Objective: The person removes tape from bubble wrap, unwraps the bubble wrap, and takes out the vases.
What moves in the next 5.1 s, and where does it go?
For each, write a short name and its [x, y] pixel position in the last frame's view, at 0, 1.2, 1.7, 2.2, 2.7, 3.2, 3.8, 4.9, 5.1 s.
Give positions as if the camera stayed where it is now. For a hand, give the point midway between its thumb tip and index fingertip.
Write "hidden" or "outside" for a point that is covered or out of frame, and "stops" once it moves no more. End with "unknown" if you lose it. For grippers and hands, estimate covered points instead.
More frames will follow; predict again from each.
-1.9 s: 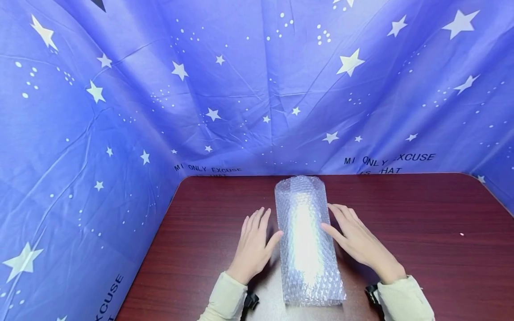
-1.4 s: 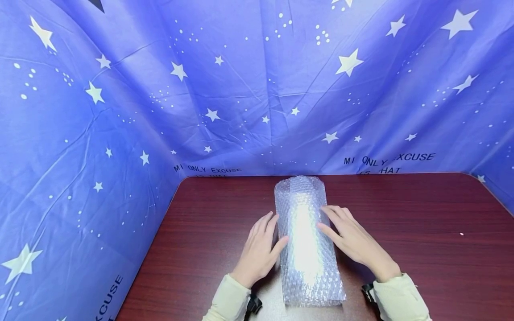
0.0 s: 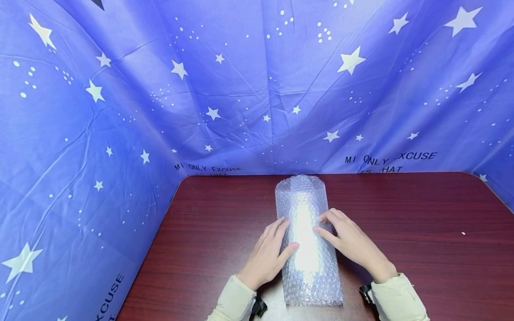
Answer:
right hand: [323, 227] [326, 228] [327, 228] [326, 228] [326, 228] [326, 227] [325, 225] [313, 223] [310, 223]

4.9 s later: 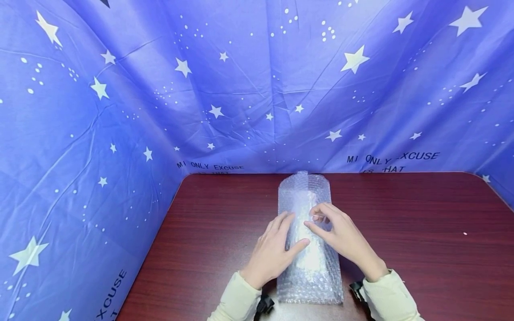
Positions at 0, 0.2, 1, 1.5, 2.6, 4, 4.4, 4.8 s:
left hand: [308, 226] [309, 226] [299, 223] [292, 220] [290, 220] [287, 219] [282, 219] [275, 216]
right hand: [315, 221] [312, 221] [302, 224] [301, 226] [293, 238] [298, 238] [303, 234] [309, 232]

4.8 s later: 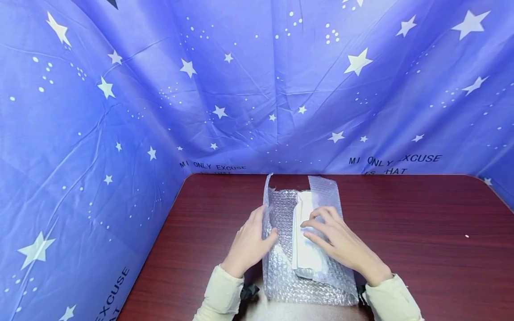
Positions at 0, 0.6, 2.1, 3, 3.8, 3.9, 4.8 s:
left hand: [278, 216] [274, 217] [263, 222] [258, 222] [252, 224] [251, 224] [239, 220]
right hand: [311, 233] [319, 228] [345, 230] [361, 231] [377, 232] [379, 232] [393, 234]

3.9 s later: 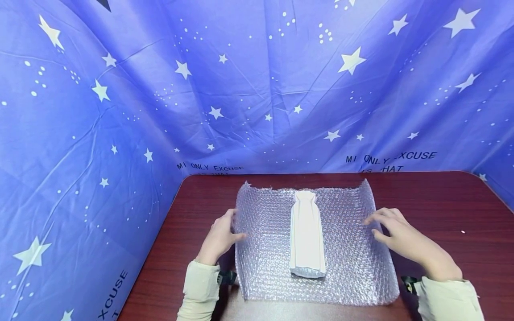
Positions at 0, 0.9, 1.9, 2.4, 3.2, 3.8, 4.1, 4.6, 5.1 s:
left hand: [248, 224] [237, 221] [239, 213] [249, 213] [267, 215] [276, 218] [280, 219] [293, 225] [302, 231]
right hand: [376, 230] [390, 232] [387, 218] [370, 218] [356, 217] [347, 218] [340, 220] [333, 222] [328, 225]

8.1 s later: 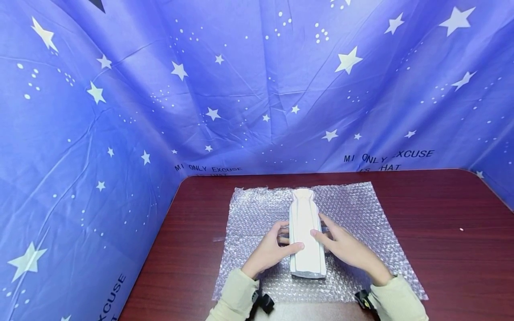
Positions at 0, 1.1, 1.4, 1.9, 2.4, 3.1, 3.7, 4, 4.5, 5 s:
white ribbed vase: [306, 234] [303, 228] [302, 226] [295, 221] [288, 218] [275, 214] [268, 209] [262, 206] [251, 202] [240, 199]
left hand: [305, 233] [302, 230] [299, 229] [292, 223] [286, 217] [276, 213] [269, 211] [263, 208] [252, 204] [242, 203]
right hand: [323, 222] [321, 217] [320, 217] [312, 213] [303, 211] [291, 209] [283, 208] [278, 207] [266, 203] [255, 201]

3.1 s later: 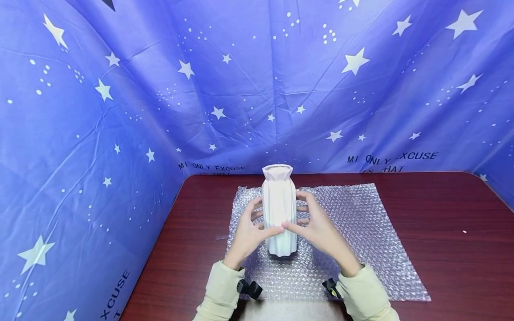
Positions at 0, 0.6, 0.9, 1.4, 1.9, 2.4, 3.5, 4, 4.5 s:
white ribbed vase: [279, 213] [272, 208] [266, 205] [255, 201] [245, 198] [235, 197] [218, 195] [213, 197] [211, 199]
left hand: [280, 212] [273, 210] [267, 207] [256, 203] [247, 202] [236, 200] [219, 199] [214, 201] [213, 203]
right hand: [295, 208] [287, 208] [282, 206] [270, 202] [260, 200] [249, 199] [232, 198] [227, 200] [225, 201]

